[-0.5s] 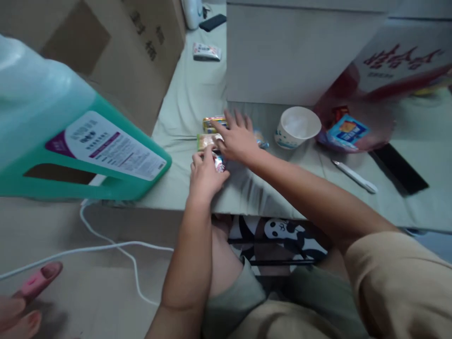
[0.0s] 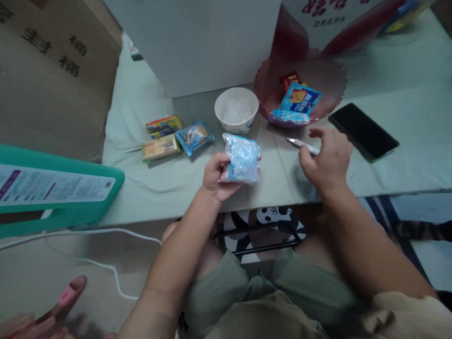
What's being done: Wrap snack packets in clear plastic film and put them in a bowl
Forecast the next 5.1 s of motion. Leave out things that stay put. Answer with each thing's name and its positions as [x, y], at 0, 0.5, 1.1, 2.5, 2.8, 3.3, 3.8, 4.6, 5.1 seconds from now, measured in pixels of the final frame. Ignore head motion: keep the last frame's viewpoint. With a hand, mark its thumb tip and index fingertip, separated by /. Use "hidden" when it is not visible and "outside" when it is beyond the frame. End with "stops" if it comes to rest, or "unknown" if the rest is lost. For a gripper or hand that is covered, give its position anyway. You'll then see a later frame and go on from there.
bundle of blue and red-white snack packets: [241, 159] [265, 165] [246, 148] [255, 161] [258, 162] [243, 160] [245, 168] [241, 175] [244, 169]
clear plastic film: [241, 158] [265, 164] [245, 147] [254, 162] [247, 162] [257, 157] [257, 168] [251, 168] [239, 168]
white utility knife: [305, 147] [314, 140] [269, 152] [312, 146] stops
left hand: [234, 156]/[246, 149] [259, 159]/[259, 155] [248, 148]/[226, 135] [241, 158]/[235, 155] [227, 155]/[220, 154] [224, 160]/[221, 144] [225, 169]/[227, 172] [225, 184]/[217, 173] [205, 140]/[209, 151]
right hand: [302, 149]/[304, 136] [290, 151]/[293, 150] [254, 161]/[266, 165] [270, 166]/[262, 138] [275, 158]/[272, 162] [281, 157]/[281, 141] [268, 187]/[261, 183] [245, 181]/[239, 165] [247, 180]/[243, 145]

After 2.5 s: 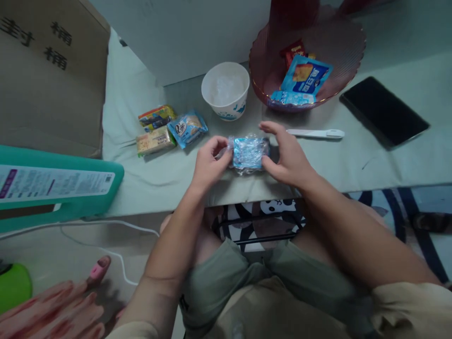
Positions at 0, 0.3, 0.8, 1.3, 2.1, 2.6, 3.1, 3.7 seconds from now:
bundle of blue and red-white snack packets: [249, 153] [252, 154] [237, 153] [237, 161] [236, 169] [238, 163] [233, 164] [255, 156]
clear plastic film: [248, 154] [240, 155] [250, 150] [250, 162] [246, 161] [233, 162] [233, 161] [227, 166]
left hand: [234, 151]/[228, 148] [219, 148]/[211, 147] [216, 153]/[213, 136] [216, 164]/[218, 166] [219, 178]/[212, 167] [193, 133]/[199, 144] [192, 123]/[192, 139] [191, 129]/[193, 137]
right hand: [265, 159]/[256, 127] [271, 150]/[266, 154] [276, 149]/[276, 131] [263, 182]/[255, 177] [240, 175]/[233, 158] [243, 174]/[235, 136] [244, 173]/[231, 154] [254, 170]/[254, 153]

